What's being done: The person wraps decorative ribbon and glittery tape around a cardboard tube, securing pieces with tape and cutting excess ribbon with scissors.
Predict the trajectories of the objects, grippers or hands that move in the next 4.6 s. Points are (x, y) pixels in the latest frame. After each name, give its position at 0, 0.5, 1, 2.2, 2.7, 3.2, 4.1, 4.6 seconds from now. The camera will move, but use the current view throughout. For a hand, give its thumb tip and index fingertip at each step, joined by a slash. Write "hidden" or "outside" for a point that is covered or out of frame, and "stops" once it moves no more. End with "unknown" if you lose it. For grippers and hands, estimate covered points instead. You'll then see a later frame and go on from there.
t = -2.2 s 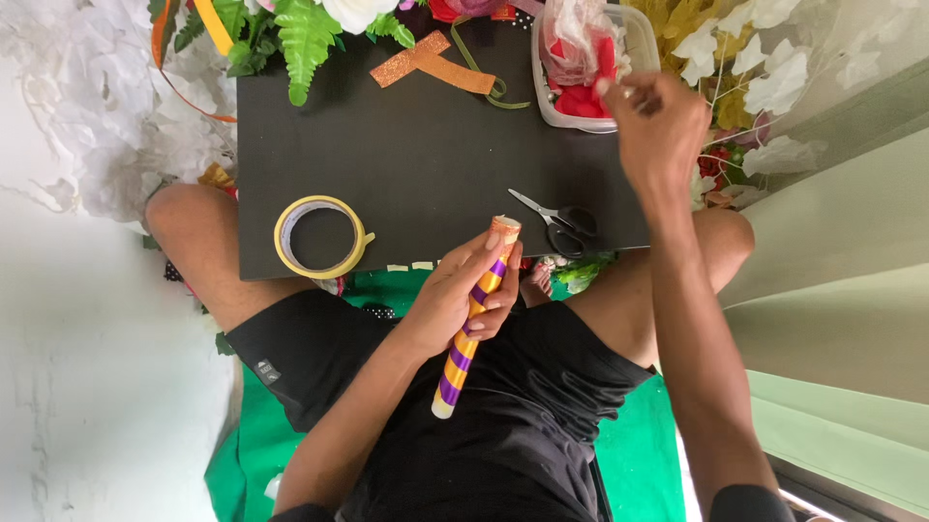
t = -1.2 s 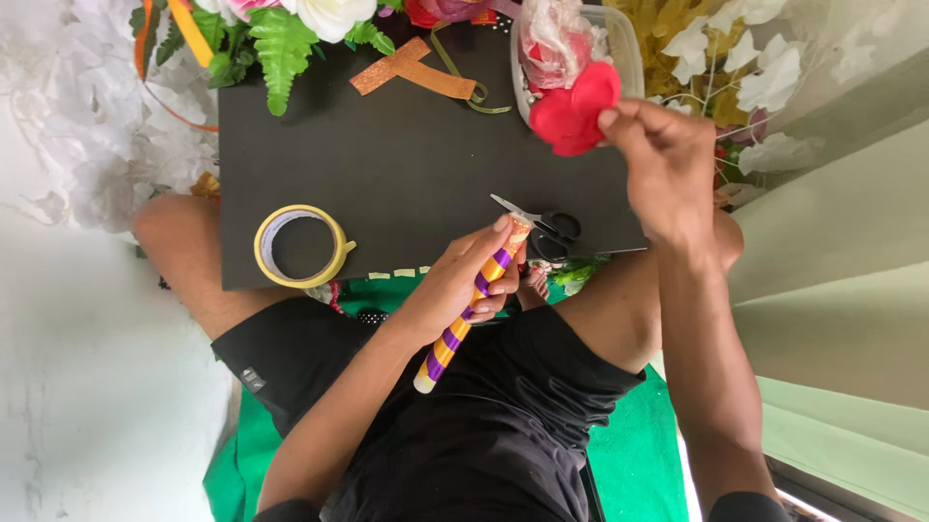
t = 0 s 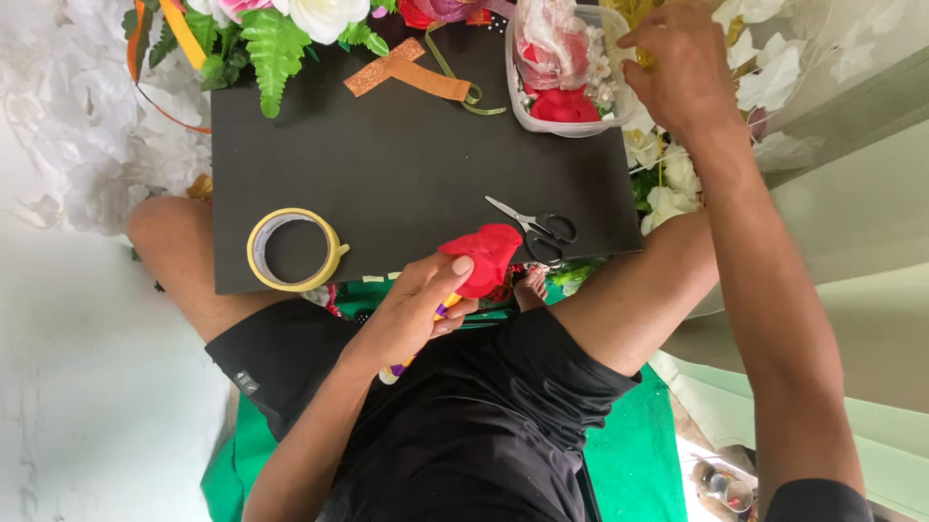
orange and purple striped tube: (436, 315) (436, 318) (435, 322) (428, 317) (421, 331) (418, 316) (412, 311) (413, 308)
red fabric flower: (485, 257) (488, 264) (487, 263) (459, 228) (470, 249) (450, 253) stops
small white flower: hidden hidden hidden hidden (544, 169) (548, 170) (510, 222) (485, 240)
left hand: (472, 258)/(472, 292) (478, 264)/(474, 299) (473, 264)/(481, 292) (431, 229)/(472, 278) (437, 244)/(472, 284) (427, 248)/(460, 268) (439, 260)/(459, 287) (447, 258)/(463, 287)

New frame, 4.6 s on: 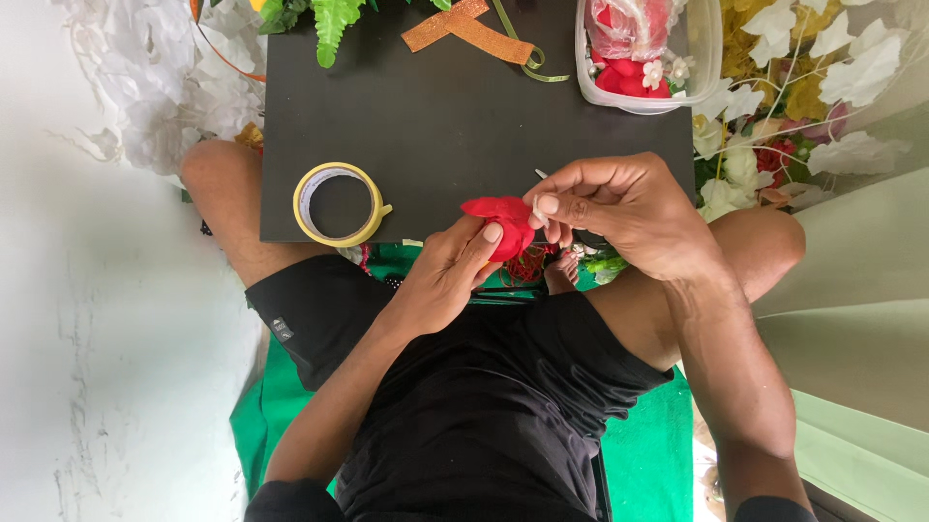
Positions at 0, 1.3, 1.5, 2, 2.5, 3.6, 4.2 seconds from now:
orange and purple striped tube: (456, 273) (464, 273) (469, 273) (473, 280) (475, 269) (360, 256) (342, 292)
red fabric flower: (501, 226) (513, 238) (521, 240) (524, 254) (581, 312) (402, 338) (327, 388)
orange glitter ribbon strip: (492, 42) (492, 42) (492, 42) (492, 42) (492, 42) (492, 42) (475, 29)
left hand: (497, 224)/(509, 257) (524, 266)/(525, 258) (529, 264)/(529, 260) (524, 282)/(519, 275) (555, 295)/(547, 300) (332, 216)/(374, 213) (337, 222)/(389, 233)
right hand: (541, 208)/(530, 201) (518, 242)/(519, 225) (518, 250)/(513, 222) (527, 264)/(506, 233) (523, 259)/(495, 250) (418, 215)/(414, 207) (487, 29)/(482, 24)

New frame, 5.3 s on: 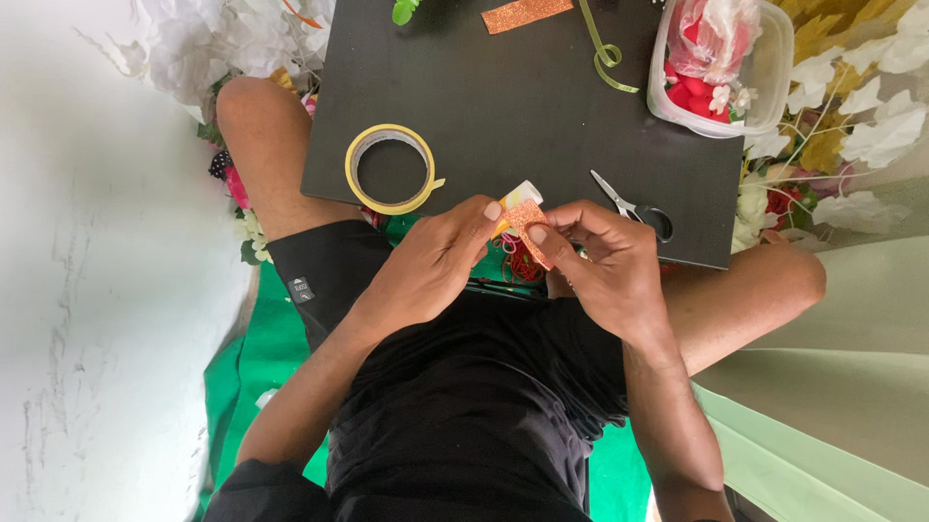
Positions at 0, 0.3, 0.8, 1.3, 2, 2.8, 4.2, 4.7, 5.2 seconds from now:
orange and purple striped tube: (453, 246) (454, 252) (447, 253) (443, 253) (402, 246) (426, 260) (427, 261) (435, 262) (472, 251)
red fabric flower: hidden hidden (354, 298) (346, 296) (299, 299) (301, 272) (311, 280) (321, 284) (399, 332)
orange glitter ribbon strip: (534, 232) (533, 232) (528, 233) (525, 234) (480, 216) (538, 258) (536, 257) (539, 258) (557, 247)
small piece of yellowish tape: hidden hidden hidden hidden (533, 235) (559, 244) (535, 237) (535, 240) (532, 204)
left hand: (492, 204)/(509, 238) (511, 215)/(514, 235) (515, 227)/(508, 226) (508, 229)/(499, 227) (464, 218)/(456, 220) (531, 263)/(486, 255) (533, 264)/(497, 252) (533, 263)/(494, 258) (525, 213)/(508, 255)
right hand: (528, 241)/(531, 234) (532, 232)/(533, 230) (530, 225)/(536, 187) (535, 228)/(542, 192) (539, 241)/(537, 242) (561, 252)/(574, 255) (536, 250)/(548, 225) (547, 245)/(530, 236) (550, 241)/(552, 239)

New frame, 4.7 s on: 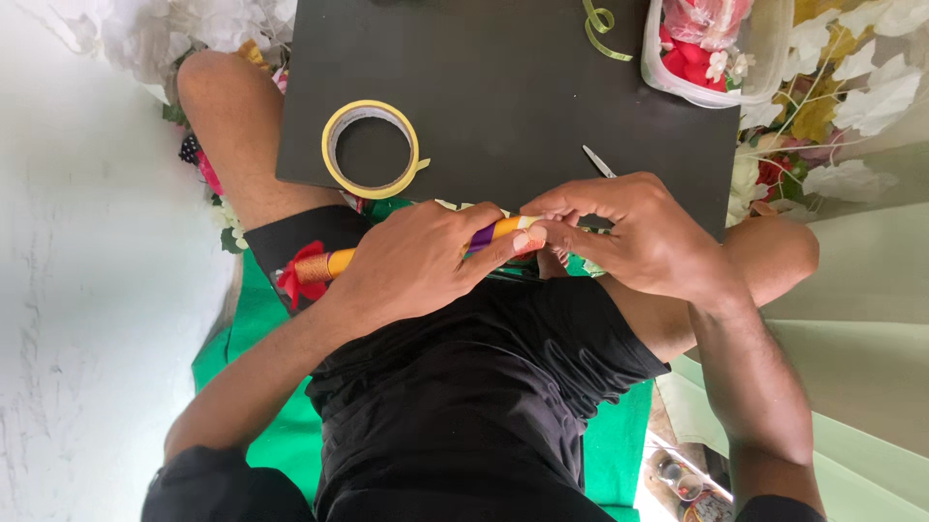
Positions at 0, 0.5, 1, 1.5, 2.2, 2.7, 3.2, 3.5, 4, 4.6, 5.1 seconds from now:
orange and purple striped tube: (424, 246) (462, 234) (474, 253) (477, 258) (482, 246) (487, 254) (493, 261) (503, 255) (488, 250) (494, 262) (500, 256)
red fabric flower: (302, 274) (388, 322) (402, 337) (405, 342) (420, 330) (428, 344) (429, 349) (439, 336) (427, 335) (434, 344) (442, 336)
orange glitter ribbon strip: (533, 239) (552, 227) (548, 210) (548, 204) (551, 203) (546, 204) (553, 206) (555, 202) (546, 198) (545, 202) (552, 199)
small piece of yellowish tape: (528, 220) (523, 182) hidden hidden hidden hidden hidden hidden hidden hidden hidden
left hand: (527, 244)/(486, 240) (517, 192)/(500, 237) (522, 177)/(513, 243) (528, 181)/(514, 252) (524, 173)/(516, 242) (514, 177)/(515, 246) (524, 180)/(515, 259) (534, 178)/(539, 255) (519, 174)/(519, 242) (521, 179)/(516, 256) (539, 191)/(540, 243)
right hand: (541, 226)/(523, 216) (544, 221)/(546, 219) (545, 214)/(550, 217) (543, 219)/(541, 192) (557, 211)/(555, 211) (553, 214)/(555, 220) (554, 225)/(545, 194) (556, 215)/(544, 200) (556, 205)/(555, 215) (553, 212)/(551, 207) (553, 207)/(540, 194)

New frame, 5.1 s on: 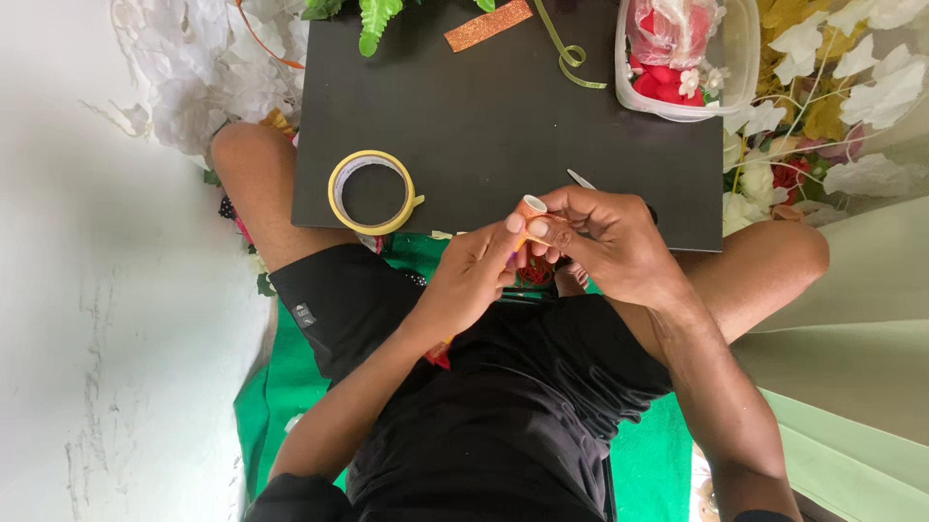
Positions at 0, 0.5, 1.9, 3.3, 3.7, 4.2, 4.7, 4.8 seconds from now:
orange and purple striped tube: (488, 277) (474, 273) (475, 290) (424, 334) (426, 305) (514, 224) stops
red fabric flower: (438, 355) (432, 361) (421, 376) (378, 417) (380, 393) (488, 326) stops
orange glitter ribbon strip: (531, 220) (522, 217) (521, 228) (458, 268) (460, 235) (532, 142) (538, 137) (540, 137)
small piece of yellowish tape: hidden hidden hidden (492, 234) (497, 228) (553, 138) (542, 142) (544, 142)
left hand: (516, 214)/(527, 263) (495, 205)/(504, 266) (500, 223)/(512, 274) (453, 271)/(462, 308) (455, 238)/(465, 276) (527, 142)/(541, 185) (535, 143)/(544, 182) (535, 144)/(545, 182)
right hand: (532, 227)/(520, 217) (534, 230)/(535, 240) (517, 242)/(510, 220) (500, 238)/(500, 248) (507, 228)/(507, 234) (567, 140)/(566, 147) (551, 142)/(551, 151) (548, 142)/(550, 150)

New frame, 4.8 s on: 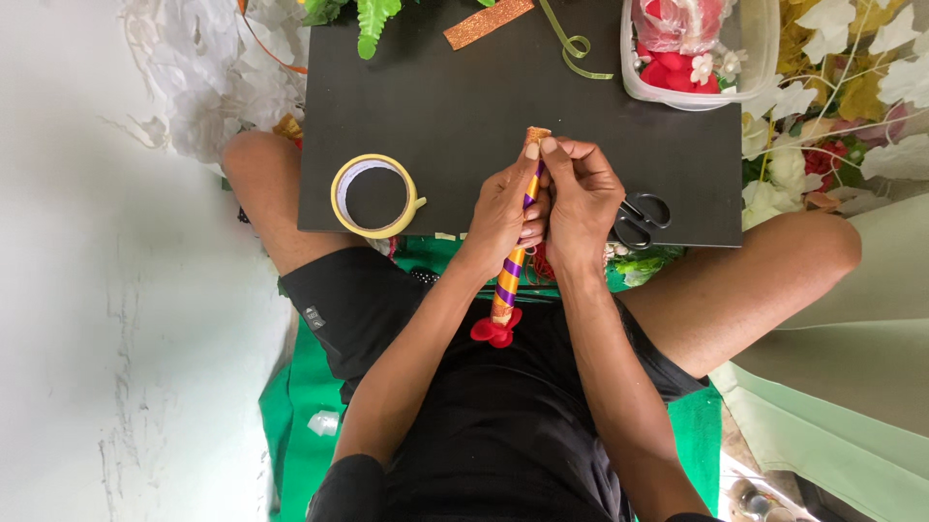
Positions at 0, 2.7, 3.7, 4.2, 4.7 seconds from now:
orange and purple striped tube: (520, 226) (483, 130) (345, 116) (386, 127) (416, 140)
red fabric flower: (495, 329) (468, 255) (335, 237) (347, 243) (358, 238)
orange glitter ribbon strip: (539, 138) hidden (338, 7) (407, 21) (468, 43)
orange glitter ribbon strip: (489, 22) hidden (457, 39) (499, 77) (495, 120)
small piece of yellowish tape: (543, 142) hidden (344, 10) hidden hidden
left hand: (532, 146)/(545, 184) (487, 44)/(512, 75) (320, 21)/(371, 68) (375, 43)/(426, 87) (421, 68)/(478, 111)
right hand: (547, 142)/(550, 150) outside/(511, 507) (461, 37)/(473, 26) (500, 47)/(508, 34) (484, 114)/(505, 78)

